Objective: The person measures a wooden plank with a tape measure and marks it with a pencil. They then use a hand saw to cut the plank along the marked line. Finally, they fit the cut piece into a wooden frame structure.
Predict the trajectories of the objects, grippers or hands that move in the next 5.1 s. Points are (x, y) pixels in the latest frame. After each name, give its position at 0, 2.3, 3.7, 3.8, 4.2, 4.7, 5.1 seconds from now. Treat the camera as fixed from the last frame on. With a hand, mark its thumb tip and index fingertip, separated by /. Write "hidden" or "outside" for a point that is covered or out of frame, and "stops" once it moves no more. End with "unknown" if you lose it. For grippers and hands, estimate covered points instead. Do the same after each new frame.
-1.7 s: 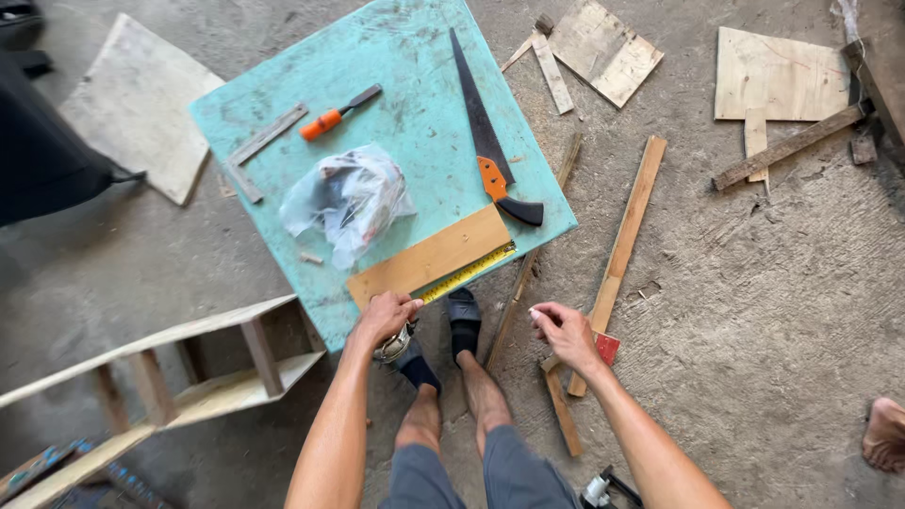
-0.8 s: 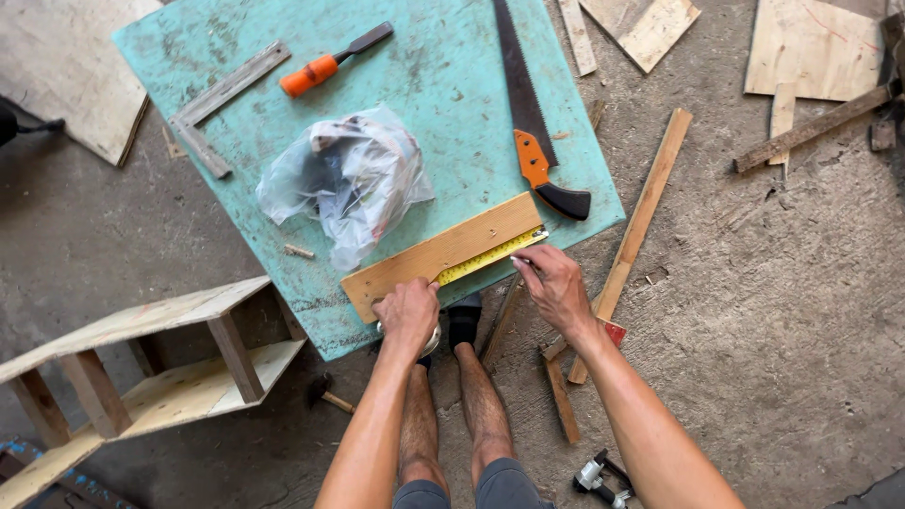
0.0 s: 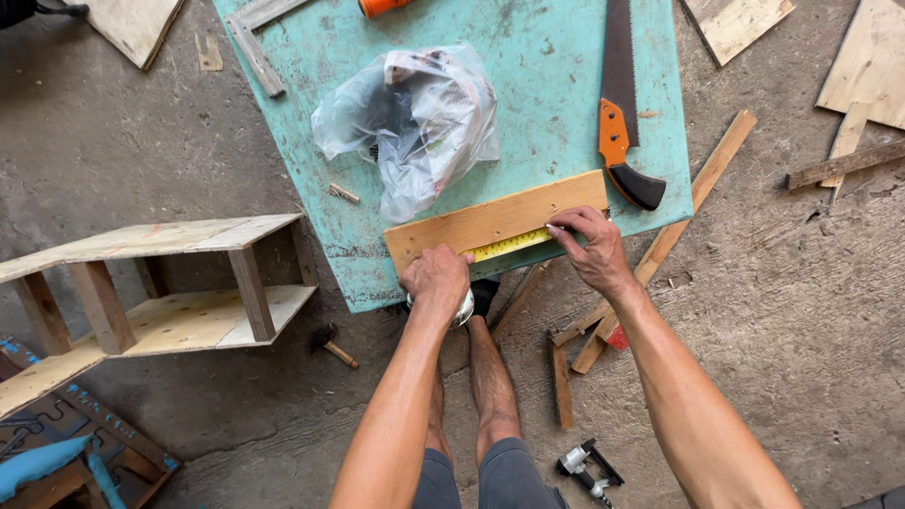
small white chalk pencil: (550, 228) hidden hidden hidden (554, 224) (572, 241) (566, 248)
left hand: (474, 252)/(452, 265) (519, 194)/(511, 193) unknown
right hand: (551, 230)/(550, 222) (581, 171)/(565, 170) (576, 189)/(570, 181) (562, 173)/(557, 164) (550, 235)/(555, 227) (567, 248)/(571, 240) (566, 252)/(570, 242)

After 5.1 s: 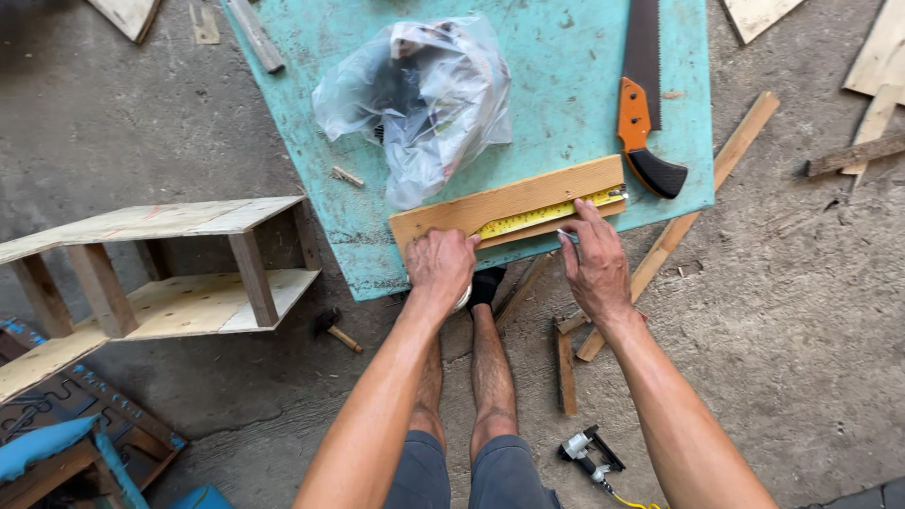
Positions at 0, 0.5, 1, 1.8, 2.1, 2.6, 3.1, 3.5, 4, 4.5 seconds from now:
tape measure with yellow blade: (461, 291) (465, 291) (469, 293) (469, 292) (460, 279) (440, 273) (467, 285) (356, 382) (236, 455) (210, 399)
small white chalk pencil: (561, 235) (501, 242) (493, 240) (489, 241) (483, 243) (499, 237) (502, 250) (468, 353) (323, 374) (274, 377)
left hand: (475, 236)/(458, 250) (476, 238)/(457, 250) (478, 238)/(457, 249) (480, 238)/(458, 249) (475, 238)/(462, 248) (486, 232)/(472, 240) (486, 229)/(477, 242) (343, 321)/(362, 336) (209, 419)/(232, 429) (184, 365)/(207, 376)
right hand: (562, 239)/(566, 229) (501, 249)/(502, 238) (497, 247)/(499, 237) (497, 248)/(497, 238) (493, 244)/(493, 236) (504, 240)/(505, 234) (508, 256)/(507, 249) (476, 356)/(471, 345) (328, 376)/(326, 366) (275, 379)/(277, 369)

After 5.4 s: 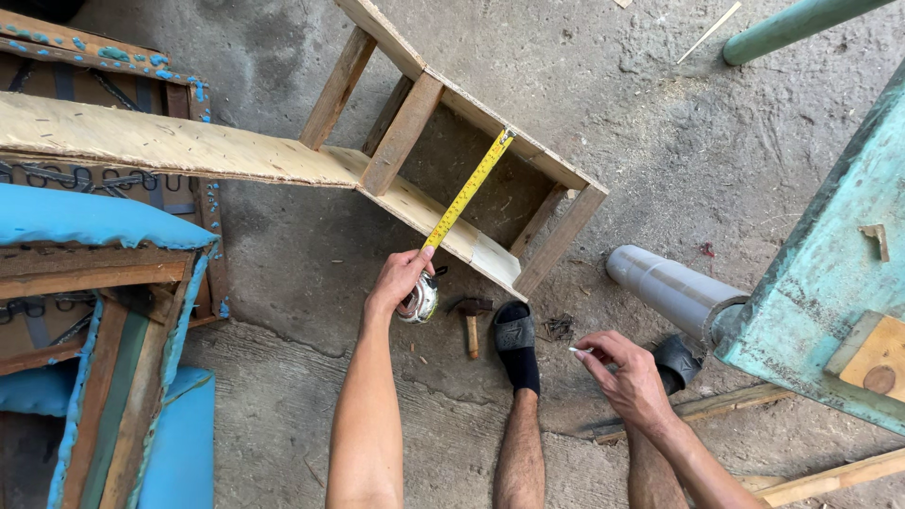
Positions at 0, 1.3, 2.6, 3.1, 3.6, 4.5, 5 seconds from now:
tape measure with yellow blade: (417, 297) (677, 404) (896, 466) stops
small white chalk pencil: (577, 351) (714, 454) outside outside outside stops
left hand: (430, 248)/(428, 274) (748, 372)/(696, 375) outside stops
right hand: (578, 357)/(580, 347) (723, 466)/(721, 457) outside outside outside stops

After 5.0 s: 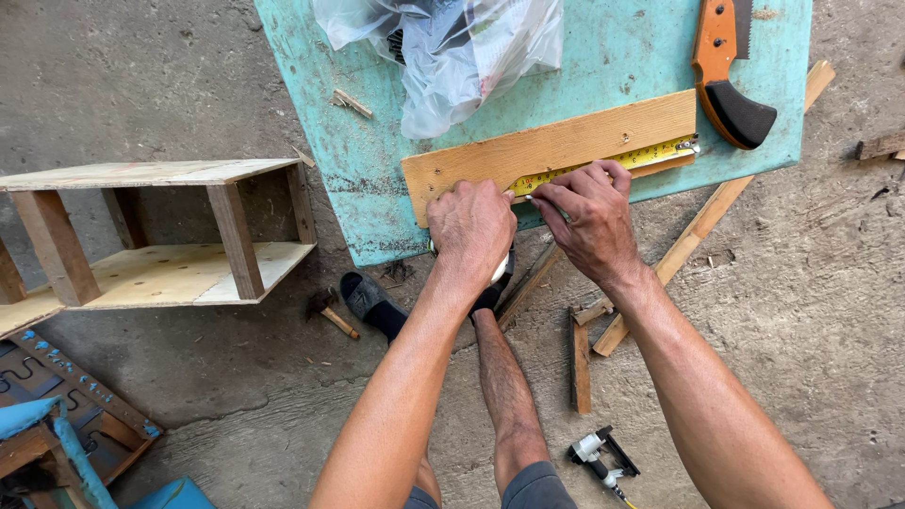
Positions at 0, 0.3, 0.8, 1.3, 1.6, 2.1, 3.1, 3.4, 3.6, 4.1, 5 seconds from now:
tape measure with yellow blade: (498, 264) (499, 266) (498, 265) (500, 265) (500, 266) (503, 267) (500, 233) (491, 223) (478, 225) stops
small white chalk pencil: (527, 198) (528, 198) (529, 198) (531, 197) (531, 199) (532, 200) (552, 210) (545, 208) (537, 203) (526, 166) (519, 165)
left hand: (511, 198)/(486, 208) (511, 198)/(486, 208) (511, 197)/(486, 207) (512, 198)/(487, 211) (511, 198)/(487, 210) (512, 199)/(489, 213) (524, 171)/(499, 186) (509, 166)/(478, 187) (504, 161)/(477, 175) (497, 167)/(476, 177) (502, 170)/(477, 178)
right hand: (535, 204)/(536, 195) (535, 205)/(538, 195) (535, 205)/(536, 196) (536, 205)/(538, 197) (539, 206)/(541, 197) (541, 206)/(545, 196) (556, 223)/(556, 209) (552, 221)/(554, 207) (546, 210)/(548, 195) (534, 171)/(536, 158) (525, 173)/(528, 163)

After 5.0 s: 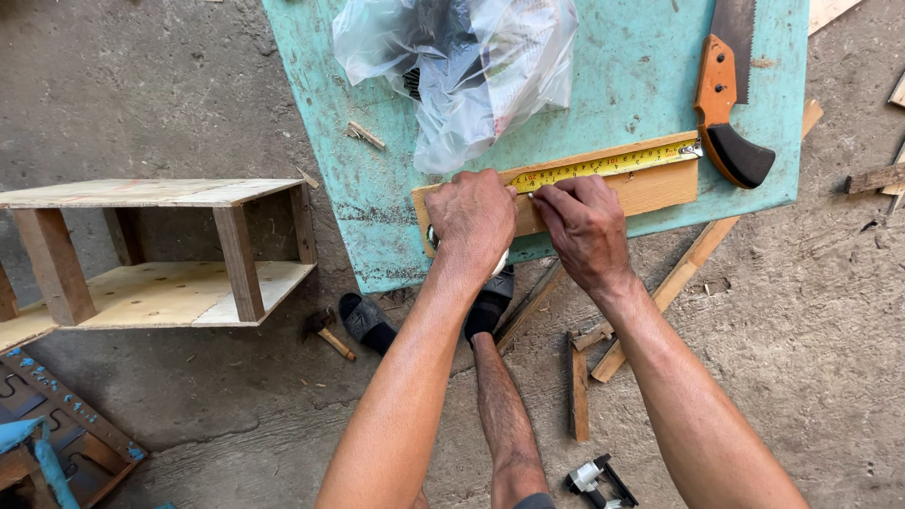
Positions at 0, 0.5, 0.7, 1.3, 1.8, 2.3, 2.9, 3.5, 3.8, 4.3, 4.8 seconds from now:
tape measure with yellow blade: (493, 256) (495, 260) (491, 264) (423, 256) (378, 228) stops
small white chalk pencil: (530, 195) (532, 199) (538, 216) (553, 198) (544, 194) (541, 196) (562, 207) (563, 202) (561, 204) stops
metal try square: outside outside outside outside outside outside (500, 274) (535, 224) (530, 218) stops
left hand: (513, 199)/(488, 205) (516, 196)/(492, 205) (531, 192)/(507, 203) (426, 170)/(413, 188) (422, 158)/(384, 147) outside (406, 238)/(441, 202) (471, 204)/(486, 161) (480, 198)/(484, 158) (513, 201)/(492, 162) (511, 197)/(497, 163)
right hand: (537, 203)/(540, 193) (541, 204)/(545, 195) (550, 222)/(550, 208) (559, 216)/(559, 201) (555, 206)/(557, 196) (555, 206)/(557, 195) (569, 213)/(563, 206) (570, 210)/(566, 200) (567, 213)/(564, 206) (565, 212)/(562, 204) (560, 209)/(560, 201)

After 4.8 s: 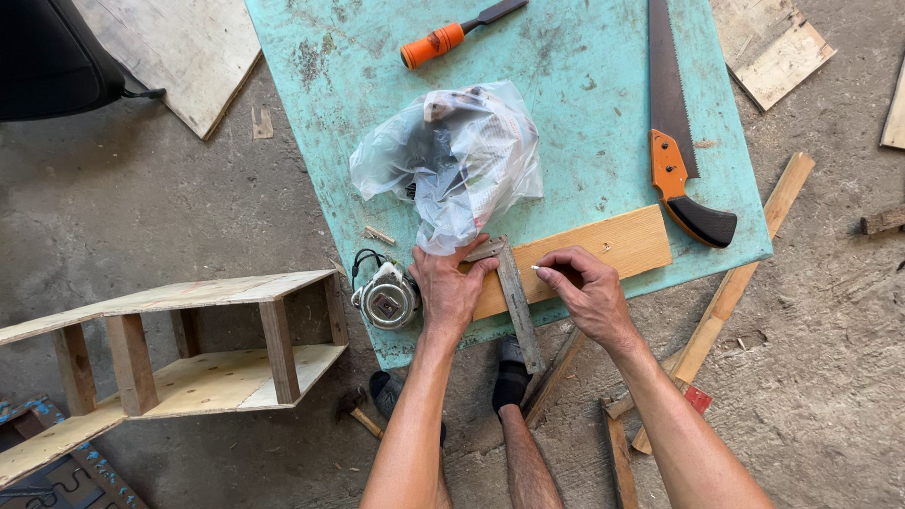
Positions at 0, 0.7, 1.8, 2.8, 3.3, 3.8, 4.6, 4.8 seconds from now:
short wooden plank: (560, 264) (560, 264) (560, 264) (560, 264) (560, 264) (560, 264) (633, 225) (664, 155)
small white chalk pencil: (536, 267) (535, 277) (514, 254) (560, 287) (552, 122) (544, 82) stops
metal try square: (511, 280) (505, 282) (498, 286) (496, 279) (394, 220) (416, 197) (485, 200) (485, 200)
hand saw with orange and black handle: (669, 116) (669, 116) (669, 116) (669, 116) (669, 116) (680, 66) (791, 79) (904, 218)
left hand: (501, 266)/(486, 240) (498, 265)/(484, 243) (497, 265)/(483, 243) (492, 260)/(484, 238) (381, 207)/(365, 183) (393, 189)/(366, 167) (641, 257)/(637, 154) (672, 189)/(609, 98)
right hand: (542, 272)/(542, 265) (542, 283)/(540, 275) (520, 263)/(525, 257) (568, 297)/(571, 292) (561, 120)/(564, 120) (652, 117)/(656, 108) (774, 201)/(779, 185) (849, 258)/(848, 253)

